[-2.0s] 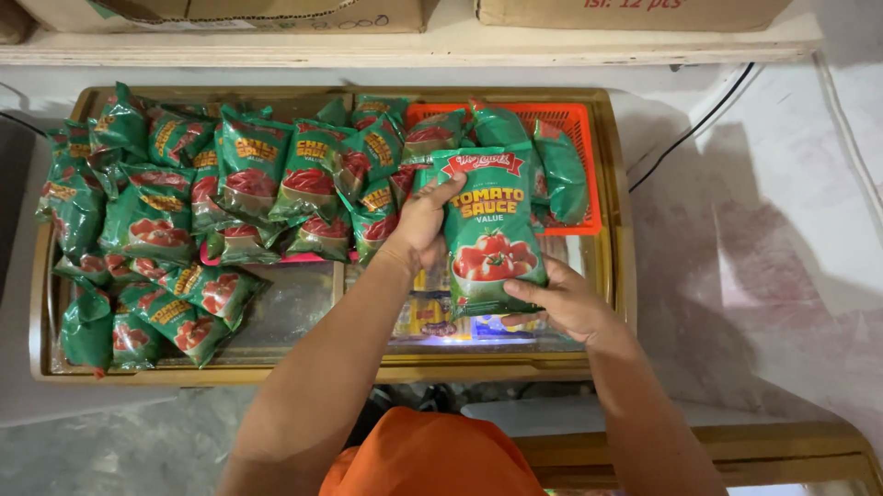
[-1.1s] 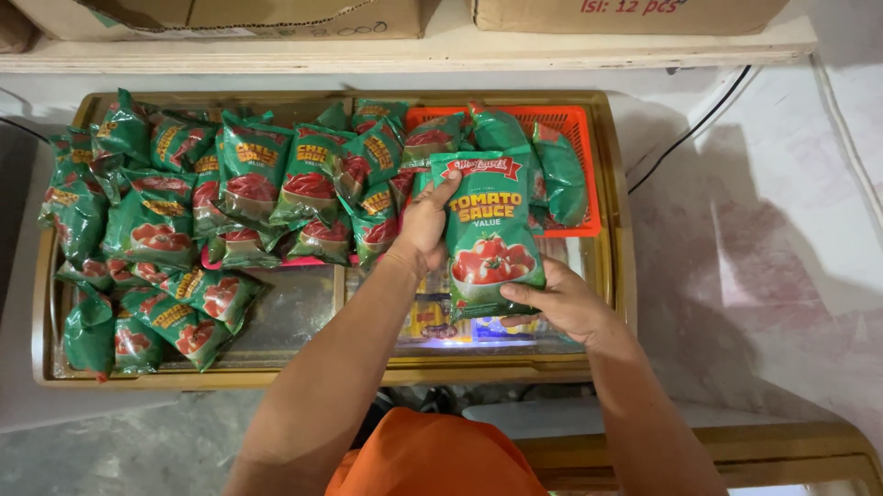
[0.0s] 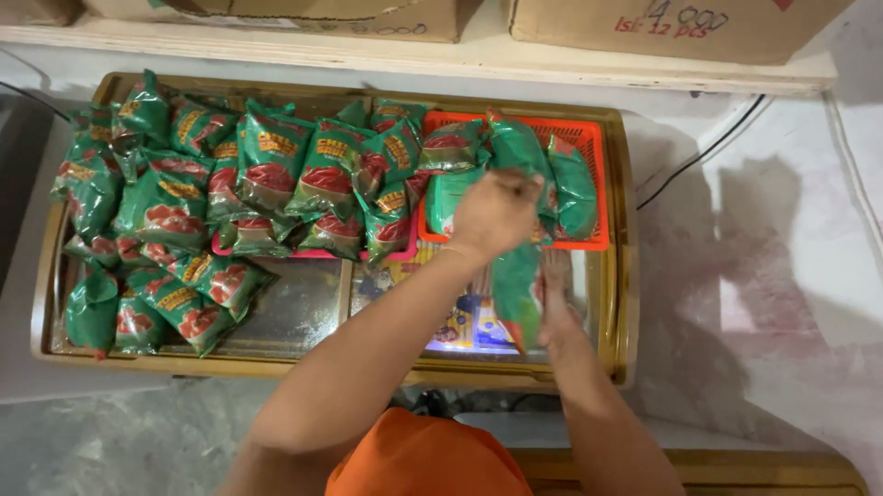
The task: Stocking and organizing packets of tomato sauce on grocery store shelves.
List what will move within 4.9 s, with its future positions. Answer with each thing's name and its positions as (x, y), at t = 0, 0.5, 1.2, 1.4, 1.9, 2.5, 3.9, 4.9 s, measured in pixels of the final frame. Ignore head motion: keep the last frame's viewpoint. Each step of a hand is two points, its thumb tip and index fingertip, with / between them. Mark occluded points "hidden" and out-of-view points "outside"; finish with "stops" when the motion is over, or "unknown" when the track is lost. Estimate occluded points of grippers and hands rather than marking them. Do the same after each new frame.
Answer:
green tomato sauce pouch: (519, 269) (522, 265) (535, 219) (558, 193) (632, 105) outside outside outside
left hand: (536, 173)/(532, 192) (534, 176)/(535, 200) (518, 153)/(507, 158) (550, 121)/(548, 117) outside outside outside outside
right hand: (543, 258)/(531, 254) (557, 254)/(504, 256) (560, 243)/(559, 215) (588, 223)/(584, 196) (687, 133)/(667, 107) outside outside outside

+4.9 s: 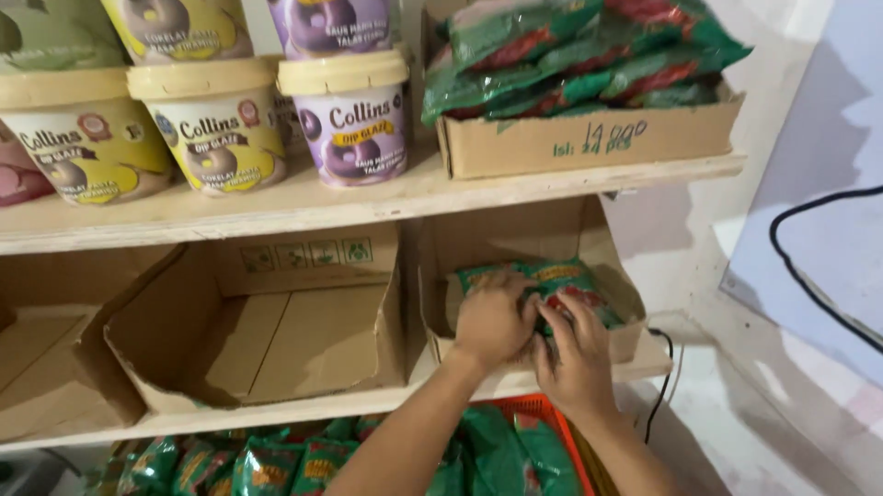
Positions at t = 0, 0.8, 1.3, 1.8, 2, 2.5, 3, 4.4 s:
green tomato sauce pouch: (490, 292) (490, 324) (490, 324) (490, 324) (490, 324) (490, 324) (490, 324) hidden
green tomato sauce pouch: (490, 444) (490, 444) (480, 446) (476, 431) (478, 437) outside outside outside
left hand: (535, 303)/(528, 284) outside outside outside outside outside outside (458, 487)/(443, 465)
right hand: (539, 339)/(541, 305) outside/(483, 477) (504, 482)/(507, 455) (509, 446)/(505, 424) (515, 423)/(520, 424) (452, 473)/(463, 479) outside/(465, 486) outside

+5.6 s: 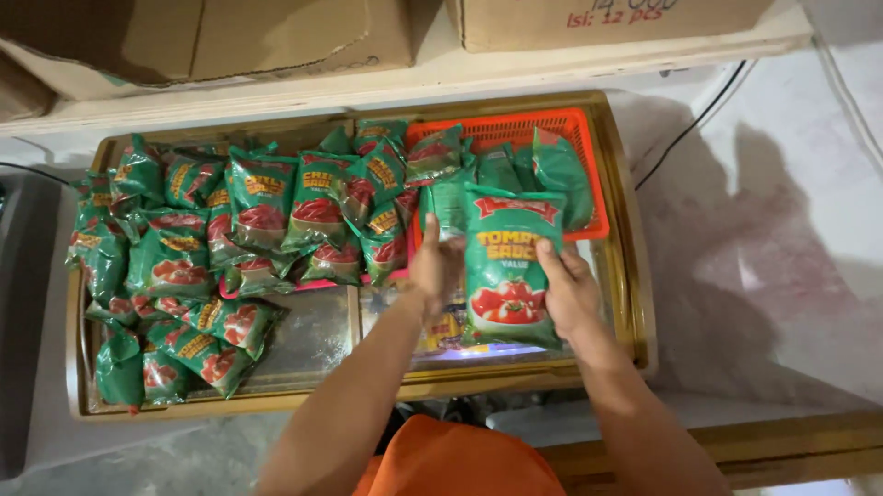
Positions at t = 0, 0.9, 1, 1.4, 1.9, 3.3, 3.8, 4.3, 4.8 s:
green tomato sauce pouch: (510, 267) (485, 305) (486, 305) (492, 306) (504, 258) (538, 291) (546, 282) (540, 268) (547, 291)
left hand: (436, 219)/(462, 251) (455, 249)/(491, 252) (453, 253)/(493, 256) (465, 264)/(503, 276) (486, 217)/(463, 219) (571, 207)/(523, 171) (605, 329)/(592, 241) (608, 340)/(619, 292) (575, 257)/(567, 200)
right hand: (547, 246)/(531, 243) (447, 269)/(466, 207) (449, 255)/(464, 200) (503, 195)/(534, 172) (518, 222)/(512, 213) (581, 236)/(523, 214) (598, 239)/(533, 208) stops

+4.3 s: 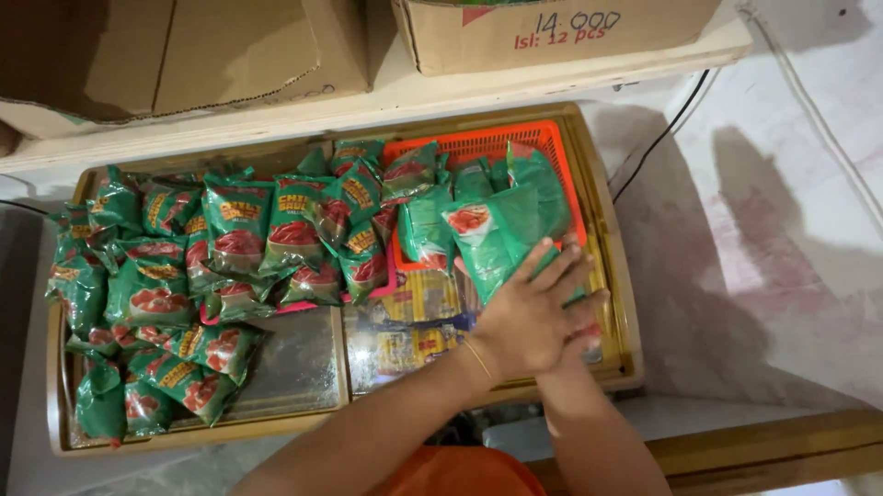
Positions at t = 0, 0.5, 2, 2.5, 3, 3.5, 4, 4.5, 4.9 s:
green tomato sauce pouch: (521, 273) (529, 295) (519, 288) (528, 249) (468, 243) (461, 241) (454, 255) (455, 256) (443, 241)
left hand: (593, 342)/(602, 293) (555, 260)/(545, 203) (504, 218)/(489, 180) (477, 196)/(500, 191) (438, 247)/(444, 216) (409, 219)/(443, 194) (393, 207)/(459, 183) (400, 209)/(440, 173) (392, 199)/(445, 170)
right hand: (581, 238)/(512, 211) (580, 234)/(505, 211) (584, 240)/(522, 213) (589, 213)/(532, 196) (377, 298)/(396, 214) (377, 316)/(370, 235) (412, 256)/(432, 180) (419, 234)/(430, 172) (410, 265)/(447, 195)

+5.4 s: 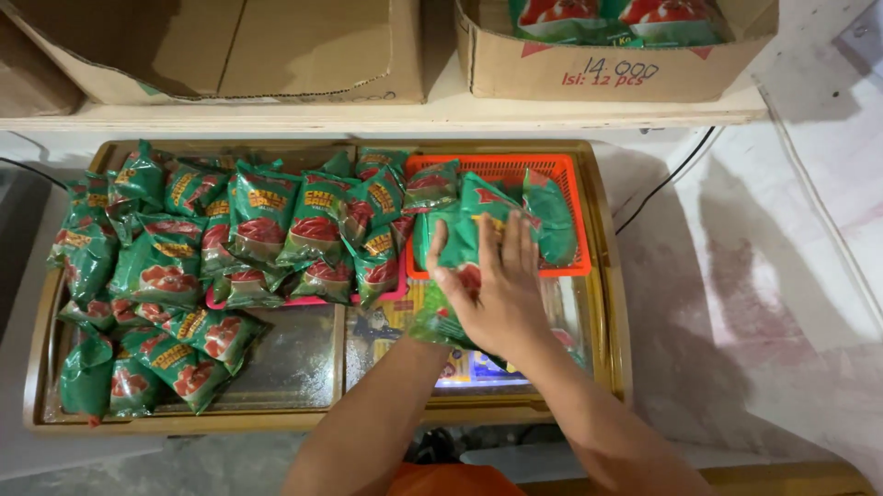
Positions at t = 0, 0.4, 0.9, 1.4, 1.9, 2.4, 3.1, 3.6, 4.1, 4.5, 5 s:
green tomato sauce pouch: (476, 265) (485, 272) (483, 276) (483, 276) (478, 277) (492, 270) (551, 245) (578, 111) outside outside (530, 17)
left hand: (435, 228)/(494, 213) (428, 235)/(482, 219) (434, 214)/(486, 193) (420, 223)/(485, 207) (417, 211)/(471, 185) (423, 208)/(494, 196) (533, 154)/(571, 157) outside outside outside outside
right hand: (440, 276)/(479, 215) (418, 283)/(463, 234) (448, 248)/(488, 185) (434, 307)/(433, 252) (472, 238)/(497, 181) (536, 238)/(569, 203) (575, 273)/(541, 263) (612, 146)/(576, 141) (638, 9)/(613, 1) outside (599, 17)/outside

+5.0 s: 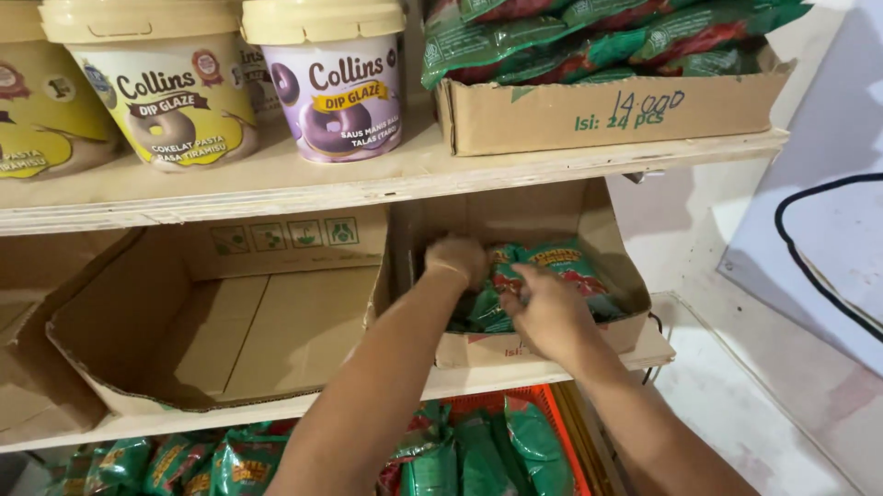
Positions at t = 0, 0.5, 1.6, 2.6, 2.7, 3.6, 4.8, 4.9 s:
green tomato sauce pouch: (469, 292) (449, 282) (455, 284) (458, 281) (458, 281) hidden hidden hidden
green tomato sauce pouch: (538, 448) (538, 448) (538, 448) (538, 448) (538, 448) (536, 420) outside outside
left hand: (480, 252)/(474, 246) (475, 288)/(478, 267) (491, 269)/(479, 248) (483, 493)/(476, 441) outside/(480, 458) outside/(490, 474) outside outside
right hand: (509, 302)/(520, 274) (466, 342)/(466, 336) (470, 353)/(497, 335) (494, 441)/(510, 392) (503, 458)/(518, 404) (555, 443)/(553, 426) outside outside/(463, 486)

